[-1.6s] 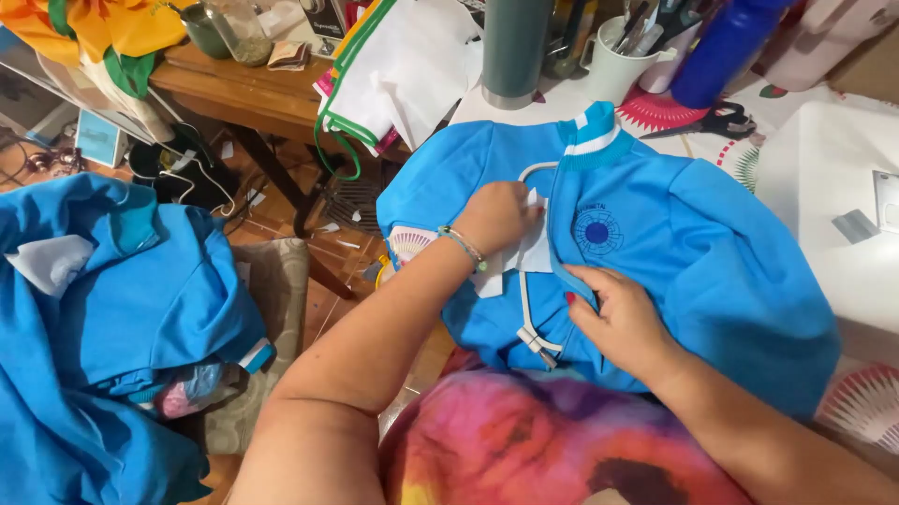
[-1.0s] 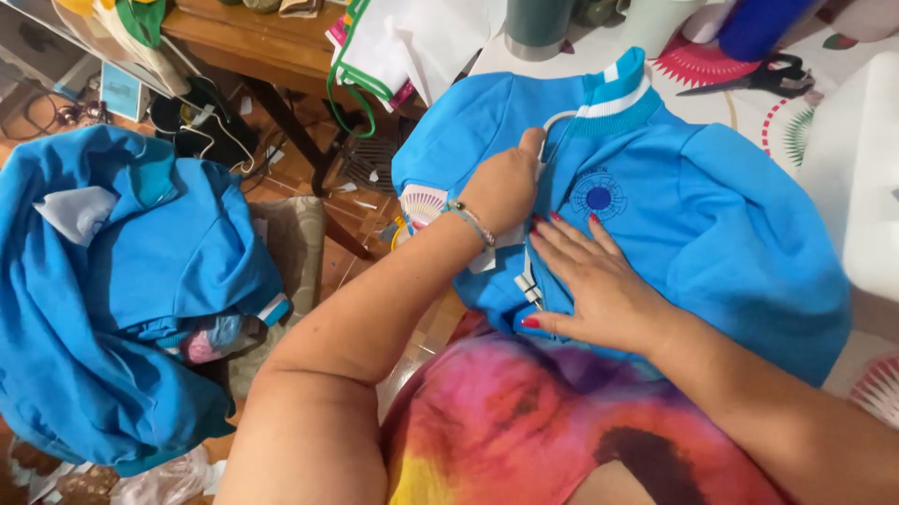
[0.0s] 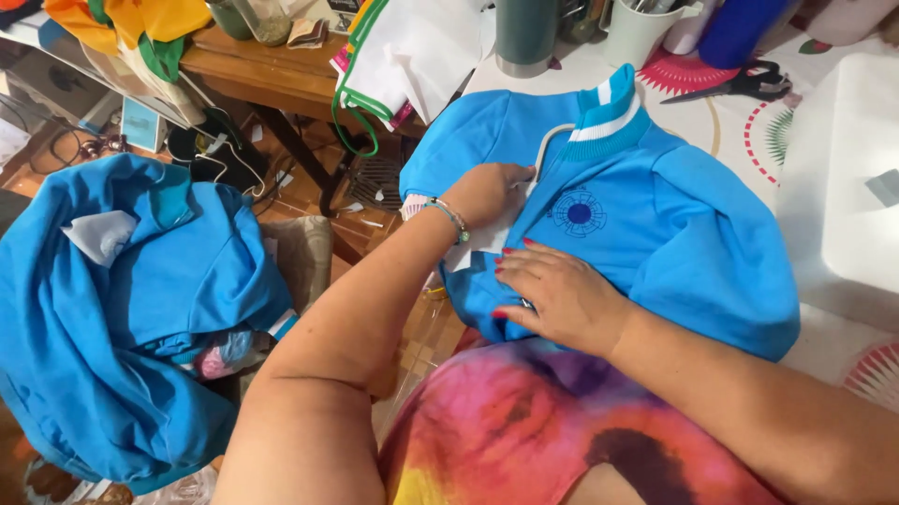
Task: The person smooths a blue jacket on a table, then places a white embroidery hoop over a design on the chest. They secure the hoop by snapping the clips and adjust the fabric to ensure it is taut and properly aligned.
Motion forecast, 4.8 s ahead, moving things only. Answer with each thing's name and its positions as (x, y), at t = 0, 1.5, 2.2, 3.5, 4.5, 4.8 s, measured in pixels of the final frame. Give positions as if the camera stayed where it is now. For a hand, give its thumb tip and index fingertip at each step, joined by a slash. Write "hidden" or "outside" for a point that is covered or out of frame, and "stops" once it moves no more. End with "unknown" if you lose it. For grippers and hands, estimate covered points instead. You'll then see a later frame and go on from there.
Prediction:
white embroidery hoop: (534, 182) hidden (512, 240) (523, 269) (531, 323) (531, 323)
left hand: (519, 185)/(531, 173) (556, 131)/(558, 128) (551, 130)/(542, 122) (554, 116)/(551, 111) (555, 359)/(548, 358) (542, 354)/(543, 369)
right hand: (493, 312)/(494, 275) (520, 313)/(509, 283) (504, 293)/(507, 278) (563, 298)/(548, 288) (563, 349)/(564, 359) (560, 353)/(564, 363)

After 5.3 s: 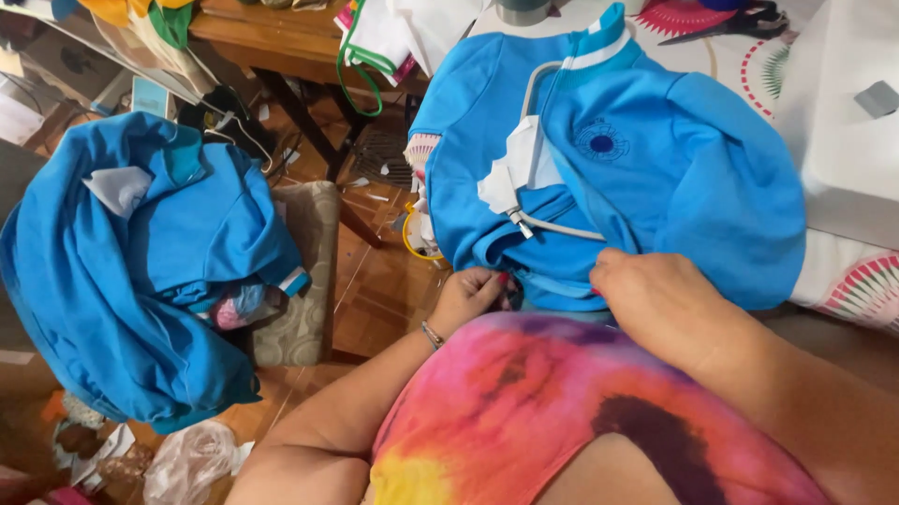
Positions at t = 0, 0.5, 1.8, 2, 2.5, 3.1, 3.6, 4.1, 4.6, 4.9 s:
blue jacket with embroidered chest emblem: (611, 175) (606, 169) (602, 175) (605, 175) (604, 173) (603, 180) (595, 184) (610, 170) (617, 169) (619, 167)
white embroidery hoop: (541, 175) (541, 175) (541, 175) (541, 175) (541, 175) (541, 175) (541, 175) (524, 159) (527, 158) (533, 152)
left hand: (506, 281)/(512, 298) (504, 316)/(506, 322) (527, 289)/(509, 263) (530, 281)/(512, 297) (517, 284)/(511, 305) (528, 282)/(521, 312) (456, 286)/(454, 331) (505, 241)/(506, 257) (522, 215)/(524, 230) (519, 217)/(523, 235)
right hand: (602, 285)/(611, 298) (478, 285)/(495, 285) (516, 254)/(498, 247) (515, 261)/(512, 252) (499, 331)/(537, 306) (531, 313)/(538, 306) (496, 385)/(493, 362) (552, 238)/(554, 228) (551, 230)/(562, 228) (556, 228)/(557, 218)

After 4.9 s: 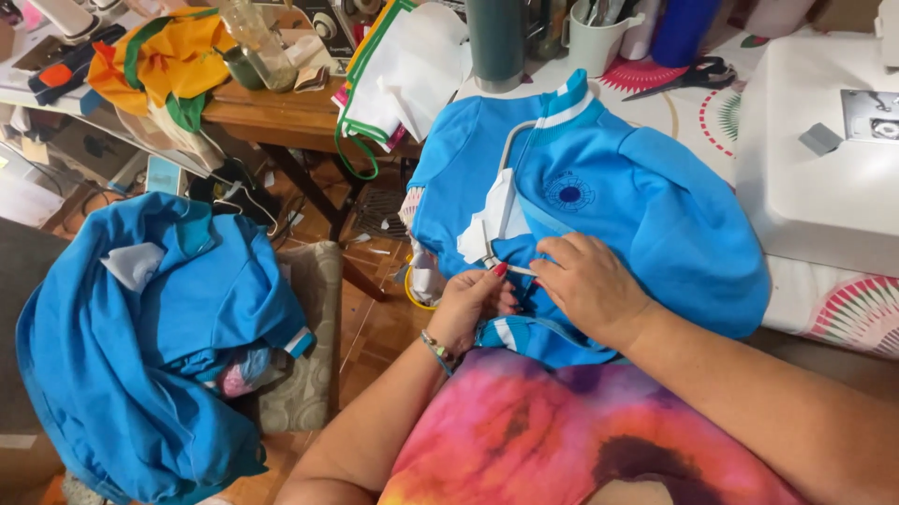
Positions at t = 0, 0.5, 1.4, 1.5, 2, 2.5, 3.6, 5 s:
blue jacket with embroidered chest emblem: (590, 217) (596, 217) (632, 226) (643, 227) (634, 235) (564, 219) (580, 233) (567, 222)
white embroidery hoop: (508, 210) (514, 211) (547, 201) (544, 205) (547, 229) (501, 234) (470, 264) (473, 273)
left hand: (503, 269)/(510, 285) (490, 200)/(495, 180) (495, 172)/(494, 159) (496, 176)/(489, 170) (508, 189)/(503, 187) (521, 105)/(548, 131) (525, 153)/(505, 148) (494, 133)/(493, 135)
right hand: (538, 278)/(538, 268) (585, 255)/(574, 233) (759, 154)/(753, 151) (807, 132)/(796, 124) (760, 89)/(760, 75) (579, 157)/(568, 133) (622, 169)/(635, 156) (519, 312)/(493, 296)

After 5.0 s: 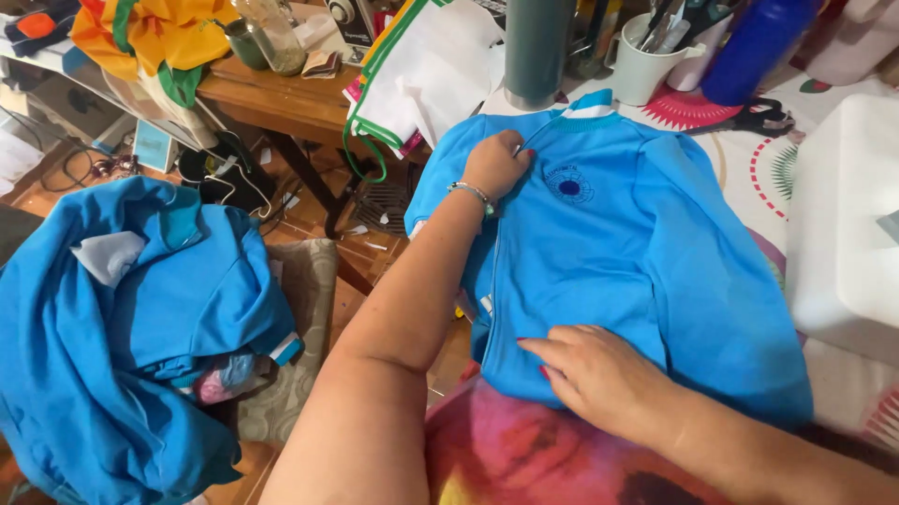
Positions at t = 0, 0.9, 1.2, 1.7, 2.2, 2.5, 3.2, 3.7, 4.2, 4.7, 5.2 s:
blue jacket with embroidered chest emblem: (604, 267) (593, 257) (590, 255) (601, 255) (583, 264) (573, 259) (586, 260) (579, 261) (579, 254) (585, 258) (599, 249)
white embroidery hoop: (487, 302) (495, 267) (499, 268) (496, 263) (492, 270) (487, 286) (487, 286) hidden hidden hidden hidden
left hand: (527, 151)/(525, 152) (507, 166)/(506, 161) (504, 176)/(515, 159) (505, 197)/(513, 165) (491, 193)/(505, 164) (490, 190)/(504, 163) (488, 184)/(501, 157) (499, 255)/(478, 230) (480, 265)/(467, 280) (539, 178)/(538, 141) (565, 208)/(541, 160)
right hand: (547, 371)/(518, 347) (553, 352)/(522, 328) (571, 341)/(547, 311) (547, 371)/(511, 336) (539, 154)/(526, 150) (513, 152)/(506, 152) (498, 220)/(502, 161) (497, 211)/(505, 166) (487, 216)/(506, 164) (501, 210)/(509, 156) (634, 202)/(681, 157)

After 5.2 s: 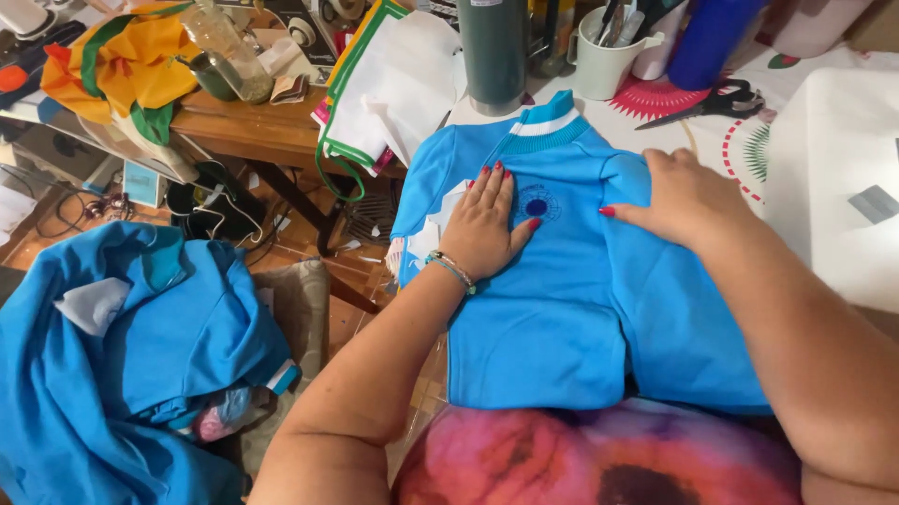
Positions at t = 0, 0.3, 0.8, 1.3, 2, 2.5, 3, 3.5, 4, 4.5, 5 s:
left hand: (537, 222)/(510, 174) (547, 238)/(510, 175) (548, 243)/(504, 180) (547, 250)/(504, 184) (549, 252)/(506, 186) (555, 252)/(511, 185) (555, 250)/(512, 184) (558, 250)/(515, 186) (559, 248)/(516, 184) (551, 249)/(511, 180) (550, 249)/(506, 181)
right hand: (605, 209)/(648, 159) (636, 158)/(640, 146) (586, 133)/(636, 115) (576, 127)/(590, 130) (596, 125)/(614, 128) (599, 281)/(610, 206) (710, 202)/(711, 203) (637, 378)/(643, 354) (613, 369)/(609, 362) (657, 431)/(659, 417) (583, 147)/(608, 129)

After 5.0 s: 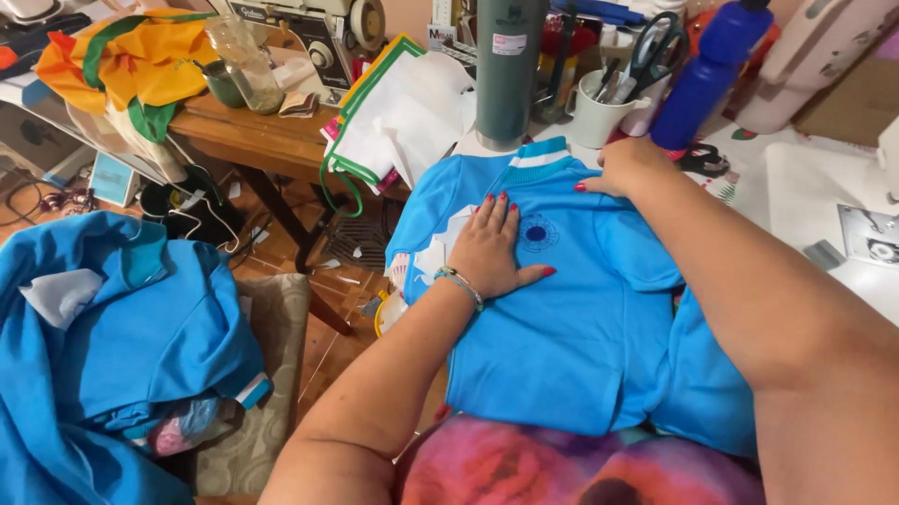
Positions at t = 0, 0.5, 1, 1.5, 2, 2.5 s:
blue jacket with embroidered chest emblem: (576, 288) (563, 284) (578, 290) (573, 287) (557, 280) (561, 272)
left hand: (553, 273)/(515, 208) (552, 270)/(514, 206) (554, 273)/(515, 211) (505, 234)/(515, 198) (500, 229)/(514, 197) (539, 253)/(515, 191)
right hand: (582, 186)/(603, 173) (556, 155)/(565, 159) (568, 208)/(572, 196) (591, 197)/(573, 194) (550, 270)/(557, 224) (549, 291)/(571, 234)

